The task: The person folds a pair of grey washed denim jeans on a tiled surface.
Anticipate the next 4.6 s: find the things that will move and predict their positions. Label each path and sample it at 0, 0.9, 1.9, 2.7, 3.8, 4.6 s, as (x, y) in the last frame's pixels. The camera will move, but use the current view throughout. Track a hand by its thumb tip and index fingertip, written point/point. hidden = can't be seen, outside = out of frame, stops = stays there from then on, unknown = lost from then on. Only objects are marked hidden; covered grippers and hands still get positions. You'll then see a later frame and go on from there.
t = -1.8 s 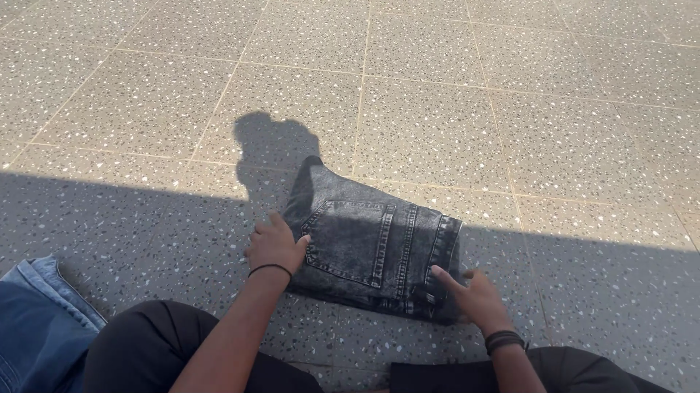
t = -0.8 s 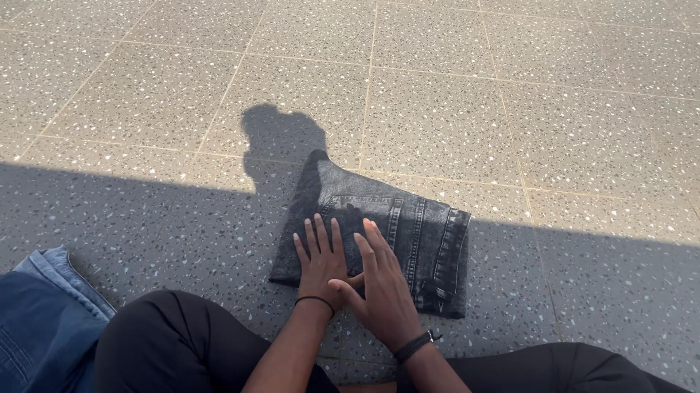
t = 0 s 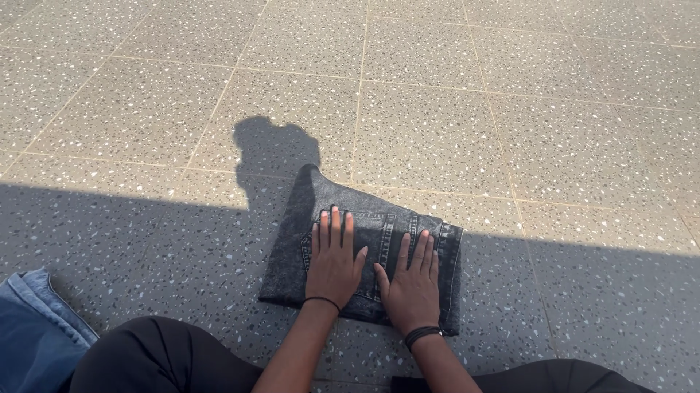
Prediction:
left hand: (364, 250)/(342, 219) (349, 207)/(331, 183) (342, 188)/(294, 175) (348, 315)/(332, 291) (284, 239)/(284, 226) (365, 298)/(355, 244)
right hand: (378, 266)/(411, 236) (378, 263)/(412, 233) (376, 263)/(409, 234) (398, 298)/(440, 272) (443, 280)/(457, 251) (357, 279)/(379, 251)

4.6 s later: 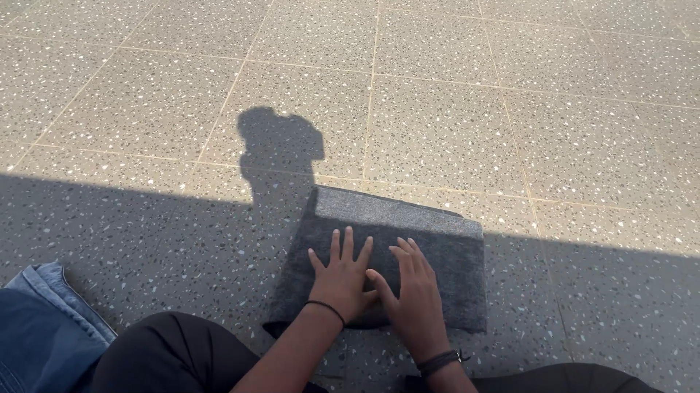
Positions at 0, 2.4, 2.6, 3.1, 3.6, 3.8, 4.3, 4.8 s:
left hand: (378, 293)/(368, 239) outside (465, 293)/(469, 267) (348, 255)/(302, 248) (352, 260)/(325, 236) (363, 249)/(342, 223) (388, 223)/(358, 192) (383, 223)/(357, 193)
right hand: (372, 274)/(394, 247) (376, 266)/(396, 233) (383, 268)/(398, 232) (390, 264)/(397, 231) (387, 264)/(395, 231) (386, 265)/(394, 232) (386, 263)/(403, 231) (374, 237)/(402, 208)

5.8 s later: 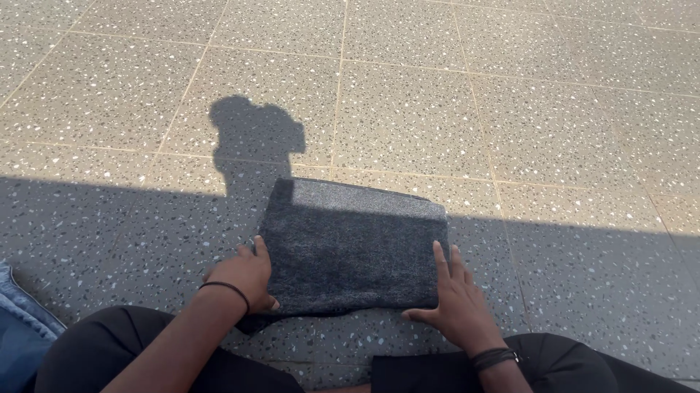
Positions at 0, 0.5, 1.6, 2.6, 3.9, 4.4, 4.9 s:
grey washed denim jeans: (352, 249) (352, 249) (361, 261) (365, 245) (364, 242) (372, 240) (372, 240)
left hand: (271, 316)/(252, 249) (268, 306)/(269, 258) (235, 142)/(228, 155) (315, 273)/(302, 246) (318, 281)/(304, 244) (353, 269)/(327, 214) (371, 265)/(354, 220)
right hand: (405, 318)/(438, 243) (432, 296)/(424, 249) (485, 207)/(494, 200) (420, 258)/(428, 260) (432, 247)/(451, 244) (399, 237)/(430, 211) (352, 223)/(368, 192)

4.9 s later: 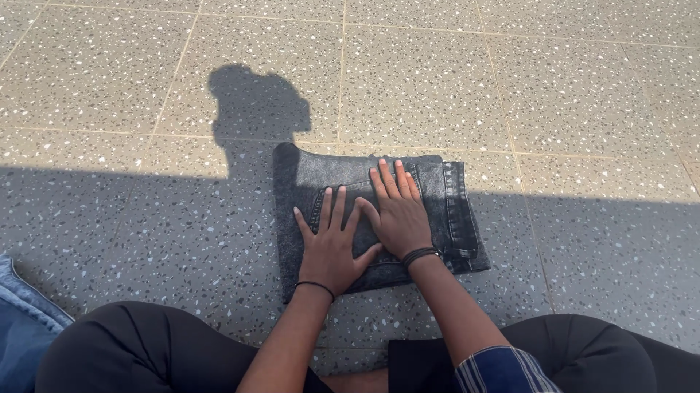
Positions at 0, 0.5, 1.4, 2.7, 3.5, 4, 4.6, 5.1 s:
grey washed denim jeans: (376, 222) (376, 222) (376, 222) (376, 222) (416, 202) (370, 208) (366, 207) (360, 210)
left hand: (376, 248)/(357, 200) (368, 192)/(341, 162) (390, 234)/(373, 198) (296, 278)/(293, 237) (275, 154)/(270, 134) (290, 207)/(262, 200) (332, 217)/(301, 179) (399, 266)/(380, 206)
right hand: (355, 204)/(371, 171) (380, 206)/(403, 171) (387, 209)/(407, 177) (457, 275)/(436, 231) (541, 189)/(551, 168) (457, 205)/(474, 215) (438, 218)/(459, 230) (405, 231)/(429, 200)

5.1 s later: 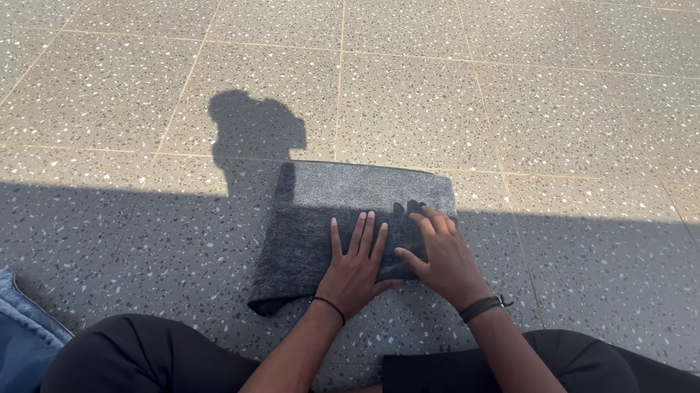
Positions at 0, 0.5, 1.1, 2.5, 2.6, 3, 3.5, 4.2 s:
grey washed denim jeans: (359, 229) (359, 229) (359, 229) (359, 229) (359, 229) (358, 228) (338, 220) (305, 225)
left hand: (401, 283)/(381, 224) (401, 285)/(402, 239) (334, 222)/(302, 199) (399, 218)/(392, 187) (395, 210)/(377, 179) (330, 224)/(306, 198) (303, 177)/(295, 187) (178, 157)/(159, 142)
right hand: (406, 249)/(429, 218) (411, 265)/(416, 227) (417, 268)/(415, 228) (404, 227)/(431, 202) (404, 227)/(431, 202) (428, 231)/(463, 233) (312, 208)/(328, 189) (429, 236)/(435, 243)

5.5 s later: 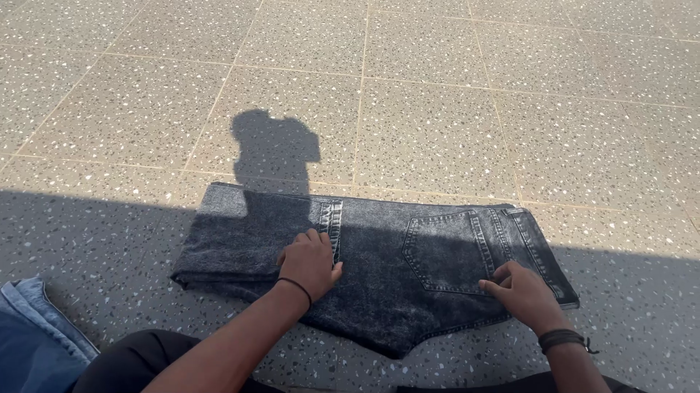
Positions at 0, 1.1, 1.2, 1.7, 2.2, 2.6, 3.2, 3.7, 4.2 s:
grey washed denim jeans: (377, 267) (381, 273) (385, 273) (381, 271) (388, 266) (367, 260) (376, 261) (368, 259) (369, 255)
left hand: (341, 266)/(317, 245) (320, 291)/(319, 269) (323, 272)/(325, 268) (258, 251)/(254, 245) (198, 293)/(198, 288) (226, 307)/(218, 272) (206, 312)/(208, 283) (224, 261)/(231, 203) (249, 267)/(250, 208)
right hand: (484, 284)/(500, 282) (483, 279)/(501, 283) (485, 280)/(502, 284) (485, 271)/(501, 276) (327, 255)/(343, 272) (302, 211)/(308, 199) (343, 253)/(345, 240) (340, 252)/(343, 239) (219, 246)/(260, 206)

